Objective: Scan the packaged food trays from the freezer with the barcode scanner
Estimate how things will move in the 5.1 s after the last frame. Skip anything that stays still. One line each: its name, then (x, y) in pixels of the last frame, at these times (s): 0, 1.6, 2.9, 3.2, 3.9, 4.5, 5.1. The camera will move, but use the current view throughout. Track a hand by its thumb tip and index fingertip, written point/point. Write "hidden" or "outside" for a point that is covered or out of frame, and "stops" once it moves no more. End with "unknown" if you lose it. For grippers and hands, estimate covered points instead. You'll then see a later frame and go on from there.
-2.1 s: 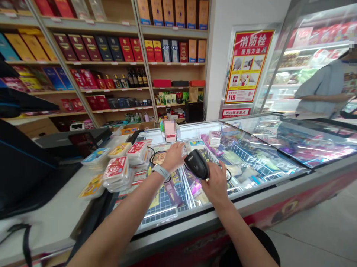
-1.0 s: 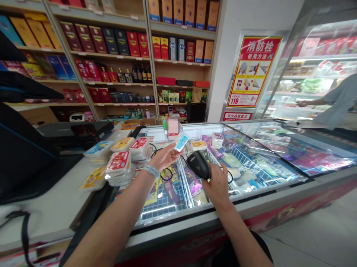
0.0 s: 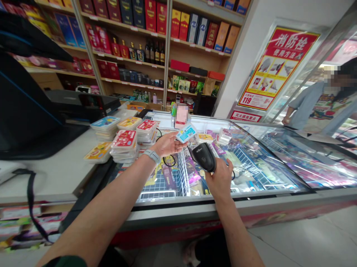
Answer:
blue-label food tray: (186, 133) hidden (101, 147) stops
yellow-label food tray: (205, 137) (205, 137) (205, 137) (205, 137) (204, 138) (189, 131) (186, 135)

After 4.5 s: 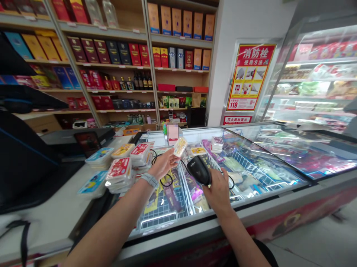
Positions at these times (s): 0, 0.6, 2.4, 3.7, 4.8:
yellow-label food tray: (180, 147) (178, 151) (86, 163) (91, 180) (91, 180)
yellow-label food tray: (197, 151) (197, 151) (197, 151) (197, 151) (177, 147)
left hand: (175, 149)/(179, 151) (169, 153)/(176, 155) (90, 178)/(82, 167) (200, 153)/(199, 149) (171, 147)/(177, 150)

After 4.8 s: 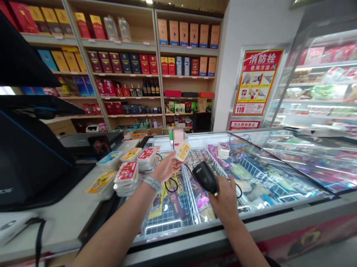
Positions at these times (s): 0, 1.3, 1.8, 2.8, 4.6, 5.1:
black barcode scanner: (205, 177) (203, 178) (203, 178) (204, 178) (219, 177) (217, 177)
yellow-label food tray: (182, 151) (181, 156) (181, 154) (149, 141) (102, 179) (102, 179)
purple-label food tray: (224, 146) (224, 146) (224, 146) (224, 146) (224, 146) (213, 149)
stack of red-label food trays: (223, 154) (223, 154) (223, 154) (223, 154) (223, 154) (214, 155)
left hand: (177, 151)/(183, 155) (172, 157)/(180, 159) (173, 155)/(180, 157) (140, 152)/(144, 145) (230, 153)/(224, 147) (218, 154)/(213, 150)
right hand: (213, 189)/(212, 179) (210, 187)/(209, 180) (210, 189)/(208, 180) (210, 189)/(209, 181) (223, 186)/(225, 176) (221, 185)/(223, 176)

